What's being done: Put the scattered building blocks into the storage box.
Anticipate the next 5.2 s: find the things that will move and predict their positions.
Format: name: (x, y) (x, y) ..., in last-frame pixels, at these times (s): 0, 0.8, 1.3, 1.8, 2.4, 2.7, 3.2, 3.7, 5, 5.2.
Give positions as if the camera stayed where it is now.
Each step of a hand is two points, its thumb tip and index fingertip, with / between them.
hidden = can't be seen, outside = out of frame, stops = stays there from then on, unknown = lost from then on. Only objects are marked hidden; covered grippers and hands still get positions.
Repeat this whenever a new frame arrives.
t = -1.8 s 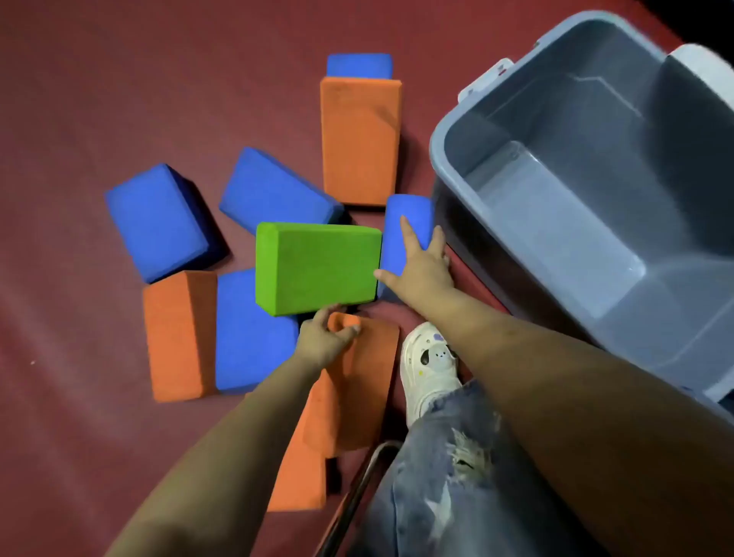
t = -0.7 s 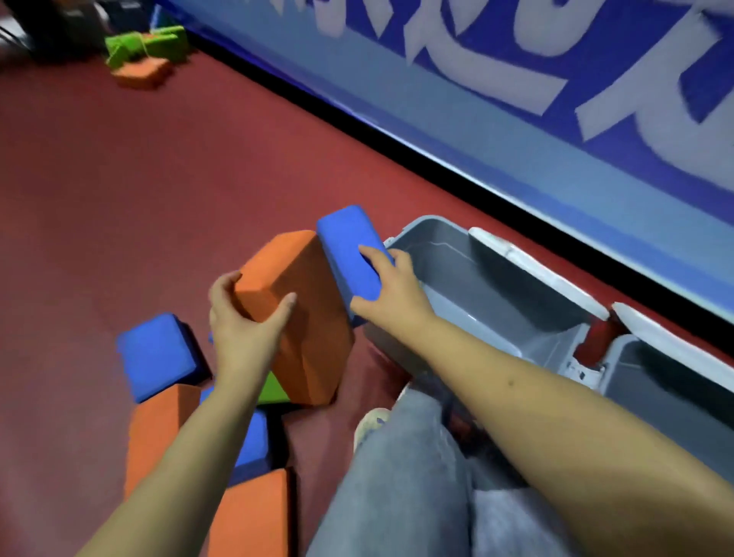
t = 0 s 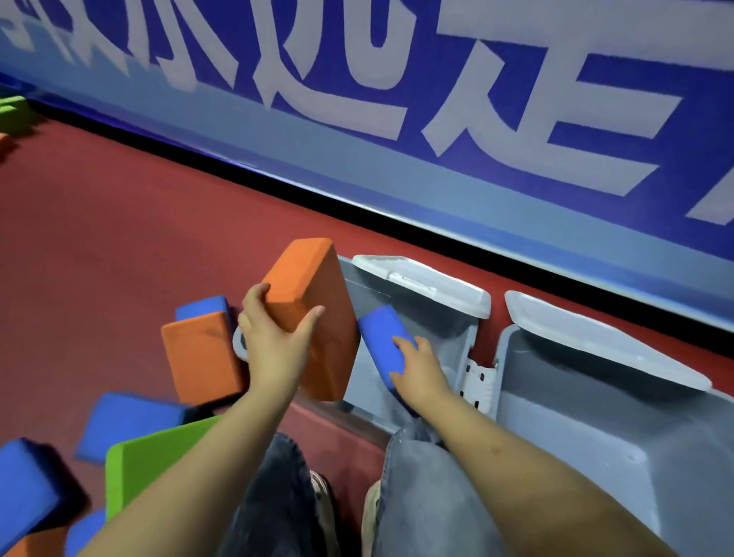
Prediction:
blue foam block: (387, 345) (367, 362) (355, 374) stops
green foam block: (155, 459) (155, 459) (163, 460) (192, 446) (187, 467) (191, 462) (223, 427) (220, 462) (366, 291) (380, 319)
blue foam block: (86, 531) (86, 531) (86, 531) (86, 531) outside (141, 550) (160, 536) (164, 524) (298, 306) (332, 321)
left hand: (318, 306)/(269, 283) (192, 380)/(178, 370) (115, 466)/(79, 479) (105, 472)/(149, 459) outside outside (156, 547)/outside (188, 500)/(147, 511) (304, 317)/(258, 302) (334, 318)/(300, 306)
right hand: (393, 370)/(396, 333) (237, 385)/(251, 349) (141, 483)/(170, 450) (146, 495)/(194, 425) (160, 499)/(151, 439) (165, 494)/(140, 468) (178, 473)/(168, 428) (173, 471)/(171, 431) (364, 338)/(365, 291) (369, 352)/(366, 315)

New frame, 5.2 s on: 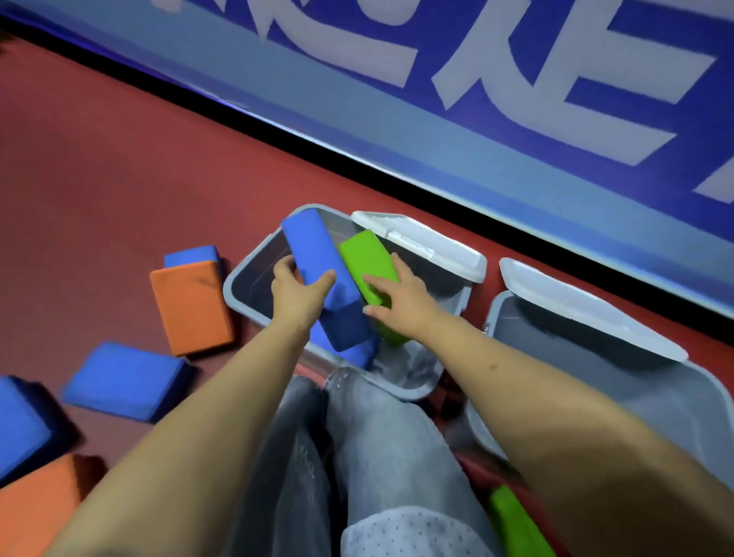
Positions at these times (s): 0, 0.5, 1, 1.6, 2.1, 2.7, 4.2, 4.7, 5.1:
green foam block: (374, 279) (417, 326) stops
blue foam block: (327, 278) (346, 306) stops
orange foam block: outside outside outside outside (109, 436) (145, 442) (383, 248) (378, 265) (386, 283)
orange foam block: (46, 503) (46, 503) (46, 503) (46, 503) (46, 503) (74, 503) (280, 224) (295, 230) (274, 266)
left hand: (332, 272)/(296, 258) (171, 376)/(143, 376) outside (141, 555)/(130, 553) (67, 508)/(24, 509) (56, 519)/outside (287, 261)/(256, 216) (301, 261)/(267, 225) (288, 307)/(255, 279)
right hand: (365, 308)/(364, 271) (168, 374)/(178, 341) (156, 501)/(171, 468) (159, 517)/(160, 462) (106, 465)/(119, 398) (120, 456)/(165, 402) (377, 261)/(412, 211) (365, 278)/(388, 239) (369, 310)/(384, 270)

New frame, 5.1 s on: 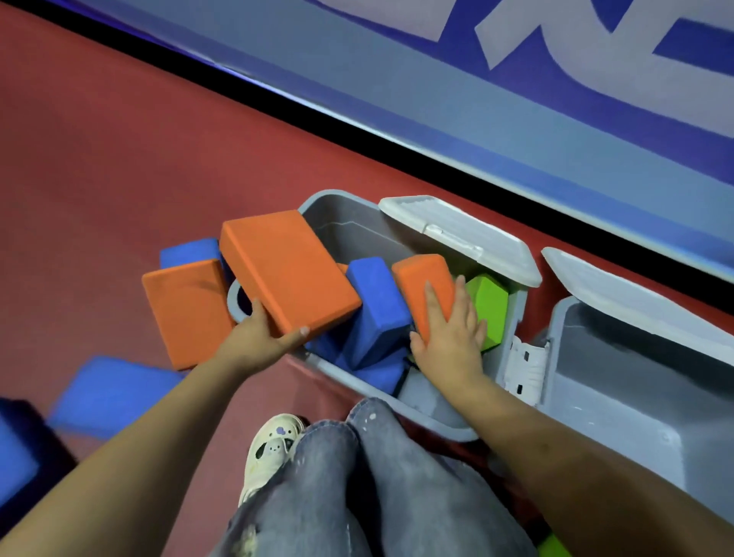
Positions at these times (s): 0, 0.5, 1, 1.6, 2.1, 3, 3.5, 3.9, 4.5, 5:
orange foam block: (427, 293) (433, 323) stops
orange foam block: (289, 273) (292, 302) stops
blue foam block: (115, 396) (115, 396) (115, 396) (115, 396) (115, 396) (72, 398) (82, 398) (97, 397) (131, 350) (307, 236)
blue foam block: (23, 454) (23, 454) (23, 454) (23, 454) (23, 454) outside (13, 457) (15, 447) (17, 404) (159, 251)
gray lidded storage box: (378, 316) (379, 308) (372, 327) (377, 361) stops
left hand: (309, 330)/(266, 292) (279, 361)/(276, 334) (245, 392)/(265, 361) (87, 455)/(92, 446) (109, 437)/(108, 444) (1, 461)/(15, 475) outside outside outside (86, 307)/outside
right hand: (412, 333)/(431, 282) (372, 393)/(383, 382) (381, 388)/(388, 428) (130, 445)/(163, 407) (148, 417)/(171, 414) (67, 431)/(97, 399) (80, 448)/(82, 411) (102, 445)/(100, 411) (92, 399)/(69, 333) (322, 317)/(331, 213)

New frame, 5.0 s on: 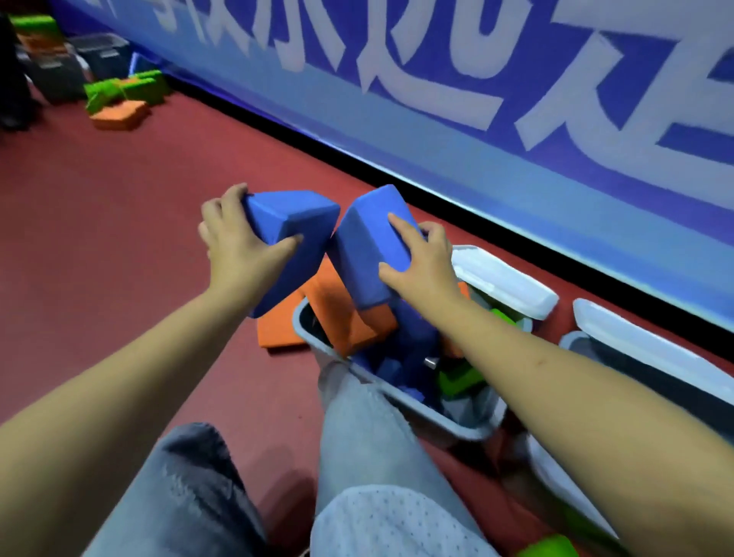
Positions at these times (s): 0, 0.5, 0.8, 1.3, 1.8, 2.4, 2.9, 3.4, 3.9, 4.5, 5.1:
blue foam block: (375, 245) (421, 221) (400, 254) (402, 258) (415, 257) stops
blue foam block: (289, 243) (360, 232) (356, 265) (375, 290) (389, 325) stops
orange foam block: (279, 325) (279, 325) (279, 325) (279, 325) (279, 325) (291, 308) (263, 301) (234, 304) (231, 301) (215, 261) (334, 245)
blue foam block: (283, 268) (283, 268) (283, 268) (283, 268) (283, 268) (283, 268) (283, 268) (295, 291) (283, 287) (276, 250) (423, 234)
left hand: (297, 235)/(246, 188) (362, 206)/(314, 194) (349, 228)/(310, 242) (375, 282)/(359, 274) (278, 287)/(270, 289) (257, 283)/(262, 292) (245, 282)/(231, 273) (232, 288)/(213, 283) (239, 287)/(221, 279) (226, 242)/(208, 229) (346, 223)/(318, 191)
right hand: (382, 264)/(393, 218) (429, 231)/(450, 199) (406, 259)/(408, 227) (409, 270)/(404, 243) (312, 253)/(316, 235) (289, 267)/(310, 258) (272, 260)/(285, 268) (293, 297)/(309, 301) (274, 293)/(293, 295) (265, 238)/(287, 225) (430, 257)/(462, 225)

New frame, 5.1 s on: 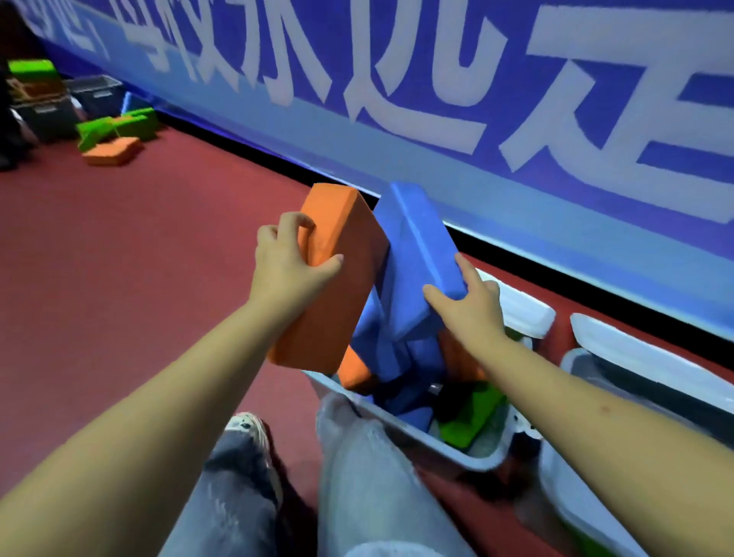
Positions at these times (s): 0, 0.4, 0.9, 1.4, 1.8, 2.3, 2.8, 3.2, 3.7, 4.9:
orange foam block: (329, 276) (407, 279) (393, 288) (401, 264) (460, 303) (460, 321) stops
blue foam block: (417, 260) (489, 328) (493, 377) (456, 380) (452, 379) (447, 388) stops
left hand: (340, 256)/(311, 225) (431, 250)/(385, 233) (422, 266)/(378, 257) (434, 253)/(400, 231) (466, 309)/(470, 267) (546, 257)/(533, 241) outside outside outside outside
right hand: (427, 285)/(457, 251) (497, 375)/(538, 329) (506, 451)/(526, 409) (509, 445)/(520, 395) (515, 407)/(513, 371) (555, 378)/(554, 351) outside outside outside outside

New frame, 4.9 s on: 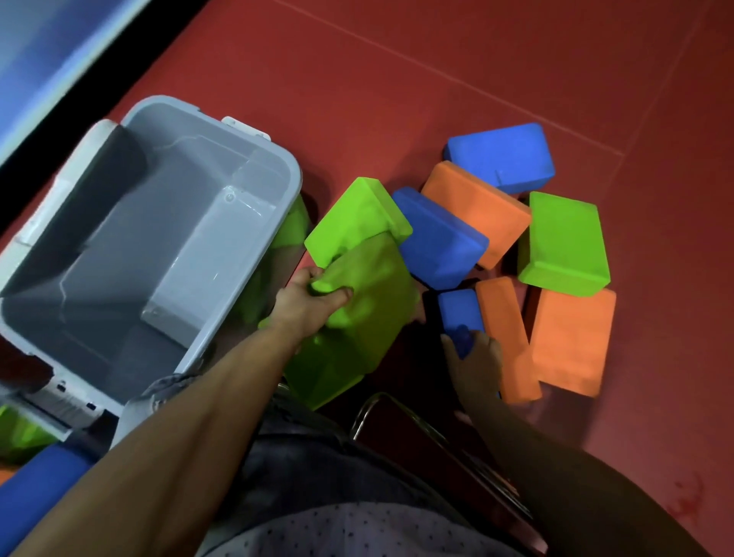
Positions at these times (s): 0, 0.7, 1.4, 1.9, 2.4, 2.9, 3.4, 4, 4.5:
green foam block: (367, 296) (362, 291) (48, 179) (138, 330) stops
blue foam block: (461, 322) (450, 330) (242, 158) (198, 271) stops
green foam block: (319, 370) (319, 370) (319, 370) (319, 370) (324, 341) (314, 336) (299, 321) (102, 172) (156, 142)
left hand: (354, 289)/(328, 276) (354, 283)/(325, 260) outside (163, 257)/(162, 252) (248, 282)/(244, 294) (242, 285)/(248, 291) (185, 299)/(181, 311) (104, 291)/(77, 263) (122, 191)/(100, 184)
right hand: (437, 337)/(460, 343) (429, 357)/(455, 308) (191, 210)/(226, 101) (275, 277)/(291, 246) (332, 360)/(365, 351) (322, 353)/(359, 329) (313, 344)/(345, 308) (211, 189)/(211, 195) (215, 166)/(220, 191)

